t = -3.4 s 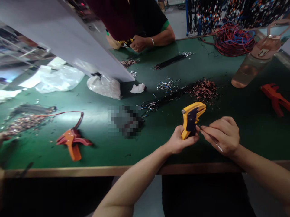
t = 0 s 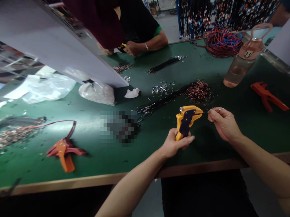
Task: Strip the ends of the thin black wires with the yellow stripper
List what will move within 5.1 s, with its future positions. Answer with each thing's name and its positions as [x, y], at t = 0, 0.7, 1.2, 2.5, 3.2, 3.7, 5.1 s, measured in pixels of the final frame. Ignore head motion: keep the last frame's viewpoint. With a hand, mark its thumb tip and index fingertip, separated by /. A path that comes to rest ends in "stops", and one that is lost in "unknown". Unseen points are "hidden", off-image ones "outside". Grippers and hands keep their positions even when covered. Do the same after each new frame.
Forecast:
yellow and navy wire stripper: [187, 121] [177, 115] [174, 113] [177, 117] [183, 120] [186, 121] [172, 114]
thin black wire: [213, 112] [201, 120] [207, 118] [197, 126] [208, 111] [206, 110] [200, 113]
left hand: [195, 140]/[189, 142] [187, 137]/[191, 119] [181, 133]/[188, 120] [186, 132]/[187, 129] [185, 143]/[194, 132] [187, 143]/[195, 133] [179, 133]/[187, 116]
right hand: [207, 111]/[209, 115] [197, 121]/[197, 124] [201, 116]/[201, 122] [191, 123]/[188, 126] [204, 110]/[203, 113] [201, 109]/[202, 113] [194, 114]/[195, 117]

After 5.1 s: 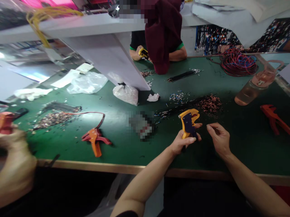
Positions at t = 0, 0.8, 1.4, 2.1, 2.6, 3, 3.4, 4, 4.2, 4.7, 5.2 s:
yellow and navy wire stripper: [188, 123] [193, 125] [193, 126] [197, 131] [197, 131] [195, 129] [189, 124] [192, 125] [194, 127] stops
thin black wire: [211, 126] [208, 137] [208, 138] [218, 125] [217, 125] [218, 125] [212, 126] [213, 132] [209, 134] stops
left hand: [194, 140]/[200, 126] [201, 144]/[201, 138] [202, 139]/[194, 143] [199, 150]/[204, 141] [203, 147]/[200, 144] [202, 146]/[199, 143] [195, 143]/[200, 129] [198, 144]/[202, 130] [200, 146]/[202, 136] [201, 142]/[198, 139] [203, 141]/[195, 143]
right hand: [206, 126]/[207, 128] [203, 134]/[201, 136] [203, 135]/[202, 137] [217, 122]/[213, 127] [215, 123]/[211, 128] [214, 122]/[212, 127] [210, 125]/[208, 129] [209, 130]/[206, 132] [206, 133]/[203, 136] stops

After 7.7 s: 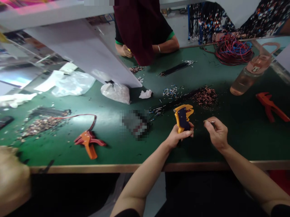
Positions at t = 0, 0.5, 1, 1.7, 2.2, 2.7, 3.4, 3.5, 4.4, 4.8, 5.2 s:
yellow and navy wire stripper: [183, 118] [191, 124] [194, 128] [190, 125] [181, 119] [179, 121] [189, 124] [191, 126] [194, 130] [190, 125] [183, 121]
thin black wire: [209, 122] [213, 117] [212, 118] [213, 117] [199, 139] [200, 136] [218, 120] [218, 120] [214, 122] [211, 120] [209, 125]
left hand: [192, 133]/[193, 127] [191, 141]/[199, 131] [196, 149]/[198, 139] [190, 145]/[199, 133] [189, 134]/[195, 119] [191, 131]/[195, 122] [199, 142]/[199, 136] [202, 145]/[200, 139] [206, 147]/[199, 147] [201, 141]/[198, 141] [195, 139]/[199, 126]
right hand: [206, 122]/[204, 125] [211, 116]/[208, 121] [210, 119]/[207, 124] [212, 116]/[209, 121] [193, 144]/[194, 147] [196, 139]/[194, 142] [216, 120]/[215, 126] [215, 120]/[214, 127] [212, 122]/[210, 127] [214, 120]/[214, 126] [205, 125]/[205, 130]

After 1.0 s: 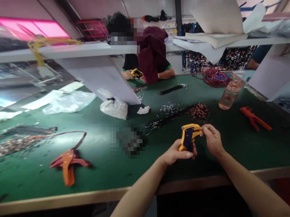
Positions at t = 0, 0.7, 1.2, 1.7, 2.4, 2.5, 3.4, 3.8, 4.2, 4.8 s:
yellow and navy wire stripper: [189, 137] [186, 134] [177, 129] [175, 131] [184, 134] [187, 136] [190, 139] [185, 134] [179, 130] [180, 131]
thin black wire: [205, 127] [206, 125] [195, 148] [196, 145] [210, 128] [211, 128] [207, 130] [205, 129] [203, 134] [208, 133]
left hand: [192, 156]/[194, 148] [187, 152]/[194, 143] [185, 141]/[190, 130] [187, 139]/[190, 132] [195, 150]/[195, 146] [197, 152]/[196, 149] [202, 154]/[195, 158] [197, 149]/[194, 152] [191, 146]/[194, 135] [194, 149]/[195, 137]
right hand: [203, 127]/[202, 133] [204, 124]/[203, 130] [190, 153]/[190, 158] [192, 148]/[191, 153] [208, 128]/[208, 134] [208, 128]/[208, 135] [205, 130]/[204, 135] [207, 128]/[207, 134] [199, 134]/[200, 140] [203, 131]/[203, 136]

